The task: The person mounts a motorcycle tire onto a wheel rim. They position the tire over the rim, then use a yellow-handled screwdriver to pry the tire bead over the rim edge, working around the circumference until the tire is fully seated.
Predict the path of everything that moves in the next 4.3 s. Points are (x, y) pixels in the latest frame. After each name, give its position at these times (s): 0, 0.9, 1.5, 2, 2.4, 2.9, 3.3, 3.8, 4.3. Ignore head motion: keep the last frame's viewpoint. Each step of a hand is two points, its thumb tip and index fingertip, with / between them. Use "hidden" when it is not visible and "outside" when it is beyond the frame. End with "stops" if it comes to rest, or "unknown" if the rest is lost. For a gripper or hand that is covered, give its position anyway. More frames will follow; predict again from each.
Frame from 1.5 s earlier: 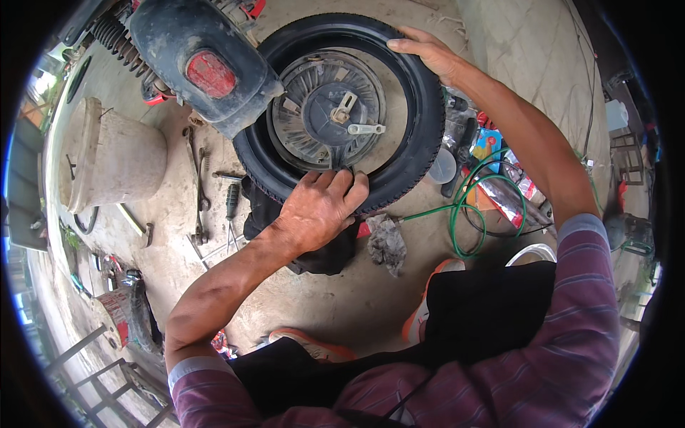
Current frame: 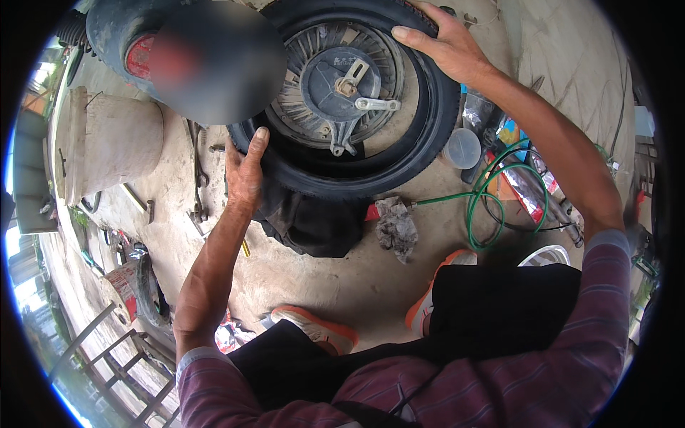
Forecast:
black motorcycle tire: (342, 94) (331, 84) (324, 75) (328, 79) (336, 82) (327, 79) (333, 80) (332, 95) (333, 83)
metal wheel rim with hub motor: (334, 86) (334, 86) (334, 86) (334, 86) (340, 85) (332, 83) (339, 89) (337, 101) (336, 95)
left hand: (264, 127)/(246, 125) (223, 119)/(232, 107) (202, 109)/(236, 101) (209, 113)/(239, 105) (207, 102)/(239, 97) (205, 108)/(207, 86) (214, 88)/(230, 93) (203, 135)/(225, 126) (208, 116)/(233, 105)
right hand: (400, 30)/(405, 9) (364, 1)/outside outside (386, 10)/(390, 4) (401, 29)/(403, 27) (396, 32)/(395, 34) (406, 44)/(402, 43) (402, 39)/(398, 40) (408, 42)/(402, 40)

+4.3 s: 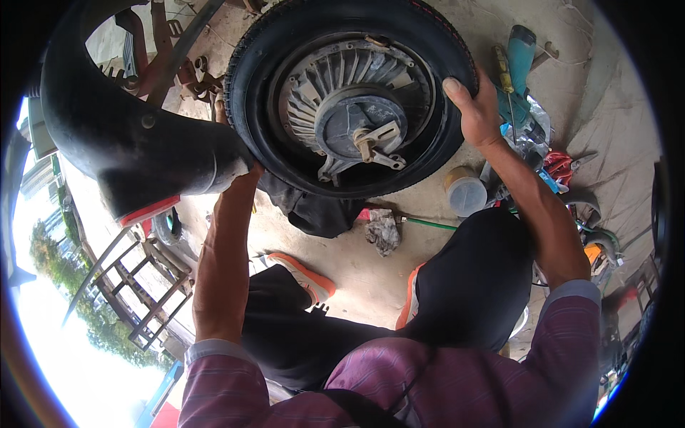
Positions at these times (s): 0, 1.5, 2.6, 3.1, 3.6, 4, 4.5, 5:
black motorcycle tire: (351, 94) (356, 103) (359, 104) (352, 105) (348, 105) (346, 98) (342, 108) (345, 103)
metal wheel rim with hub motor: (353, 105) (358, 104) (358, 108) (347, 112) stops
large yellow-handled screwdriver: (506, 81) (506, 81) (506, 81) (506, 81) (506, 81) (506, 81) (506, 81) (495, 64)
left hand: (220, 103)/(249, 85) (227, 56)/(210, 45) (237, 22)/(221, 7) (247, 20)/(226, 2) (242, 27)/(220, 7) (242, 19)/outside (238, 40)/(215, 15) (233, 52)/(212, 24)
right hand: (448, 76)/(447, 59) (464, 92)/(463, 74) (453, 120)/(470, 133) (446, 118)/(485, 142) (443, 120)/(488, 143) (438, 118)/(486, 138) (478, 119)/(484, 137) (494, 71)/(505, 56)

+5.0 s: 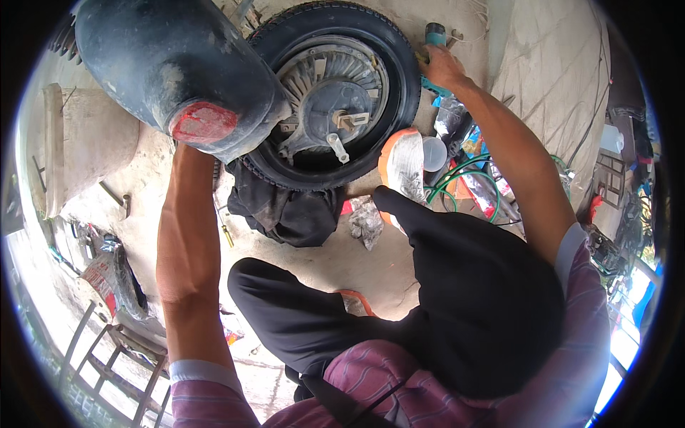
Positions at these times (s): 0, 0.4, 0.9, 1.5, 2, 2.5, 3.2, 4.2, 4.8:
black motorcycle tire: (326, 95) (323, 96) (329, 95) (315, 100) (313, 101) (305, 104) (304, 102) (305, 99) (300, 97)
large yellow-handled screwdriver: (422, 57) (410, 44) (427, 61) (329, 102) (321, 105) (320, 112) (318, 109) (324, 106) (324, 107)
left hand: (226, 56)/(208, 29) (232, 67)/(219, 36) (233, 30)/(261, 35) (226, 36)/(242, 50) (229, 42)/(235, 49) (206, 109)/(209, 93) (206, 108)/(207, 91) (217, 106)/(209, 92) (183, 116)/(201, 97)
right hand: (421, 63)/(427, 50) (412, 51)/(420, 46) (457, 32)/(443, 53) (341, 110)/(327, 95) (332, 112)/(320, 93) (327, 122)/(324, 106) stops

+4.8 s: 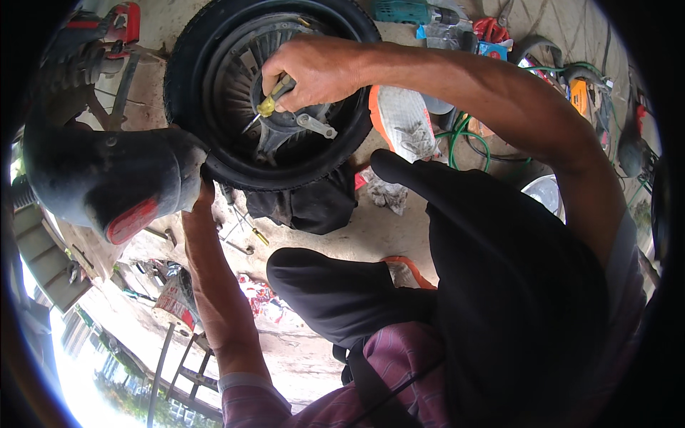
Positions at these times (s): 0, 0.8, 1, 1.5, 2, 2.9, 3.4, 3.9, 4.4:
large yellow-handled screwdriver: (268, 105) (268, 110) (266, 107) (265, 101) (270, 98) (270, 98) (260, 102) (243, 140) hidden
left hand: (170, 159)/(183, 130) (177, 156)/(191, 132) (186, 156)/(189, 128) (184, 145)/(180, 119) (187, 143)/(183, 116) (171, 135)/(186, 136) (202, 120)/(205, 134) (195, 151)/(200, 135) (207, 144)/(208, 131)
right hand: (284, 110)/(274, 92) (283, 114)/(283, 95) (281, 108)/(286, 92) (278, 104)/(289, 90) (280, 102)/(290, 88) (281, 102)/(284, 85) (272, 109)/(285, 85) (257, 157)/(254, 135) (252, 231)/(243, 231)

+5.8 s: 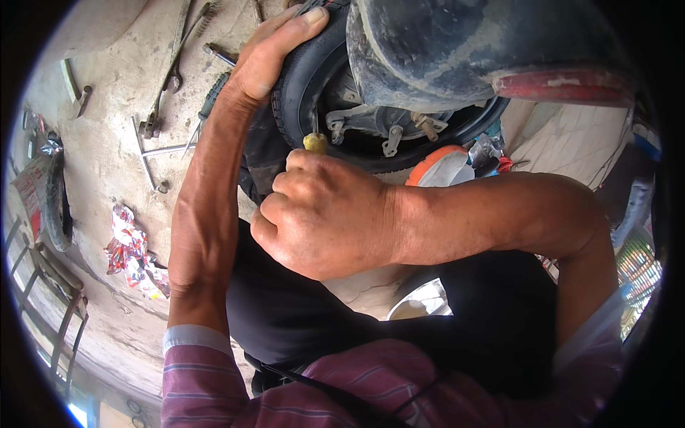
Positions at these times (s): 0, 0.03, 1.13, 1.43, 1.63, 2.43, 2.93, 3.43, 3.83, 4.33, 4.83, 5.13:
black motorcycle tire: (387, 80) (387, 81) (367, 72) (371, 73) (373, 72) (367, 66) (380, 72) (396, 85) (388, 81) (392, 85) stops
metal wheel rim with hub motor: (383, 110) (383, 111) (378, 98) (374, 99) (373, 99) (405, 87) (388, 84) (400, 93) (392, 89) (396, 94) stops
large yellow-handled screwdriver: (315, 143) (311, 145) (306, 146) (320, 145) (326, 146) (282, 147) (292, 152) (340, 188) (539, 258) (475, 107) (465, 91) (462, 90)
left hand: (278, 24)/(298, 21) (276, 25)/(297, 23) (323, 10)/(333, 24) (335, 12)/(335, 21) (358, 28)/(325, 15) (344, 22)/(333, 26) (337, 15)/(323, 20) (334, 12)/(316, 16) (328, 13)/(310, 13) (324, 10)/(312, 11) (325, 15)/(312, 13) (325, 17)/(307, 13)
right hand: (285, 234)/(292, 222) (280, 235)/(288, 223) (266, 237)/(253, 218) (292, 232)/(276, 218) (305, 235)/(286, 223) (238, 224)/(236, 216) (262, 241)/(268, 231) (327, 265)/(333, 260) (497, 247)/(481, 225) (474, 76)/(459, 69) (446, 42)/(442, 51) (438, 40)/(431, 48)

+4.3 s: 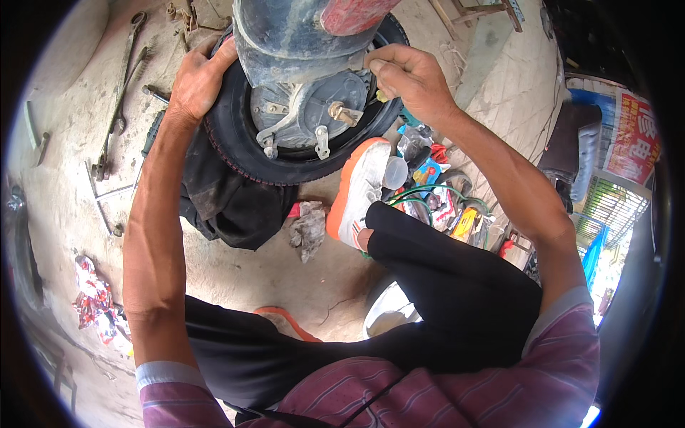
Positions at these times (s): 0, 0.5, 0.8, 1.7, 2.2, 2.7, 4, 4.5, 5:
black motorcycle tire: (306, 94) (308, 93) (305, 95) (307, 92) (305, 94) (307, 89) (305, 90) (300, 94) (291, 100)
large yellow-handled screwdriver: (383, 93) (374, 84) (372, 84) (379, 80) (370, 85) (370, 79) (405, 49) (404, 51) (403, 77)
left hand: (239, 37)/(232, 42) (240, 41)/(233, 44) (239, 43)/(228, 44) (240, 44)/(230, 44) (238, 43)/(224, 47) (242, 46)/(229, 49) (245, 101)/(210, 92) (227, 103)/(215, 101) (218, 81)/(194, 84)
right hand: (375, 65)/(362, 64) (348, 44)/(347, 55) (342, 45)/(339, 55) (373, 31)/(360, 58) (361, 37)/(353, 64) (357, 32)/(349, 57) (375, 55)/(392, 35) (372, 56)/(391, 39) (368, 75)/(389, 72)

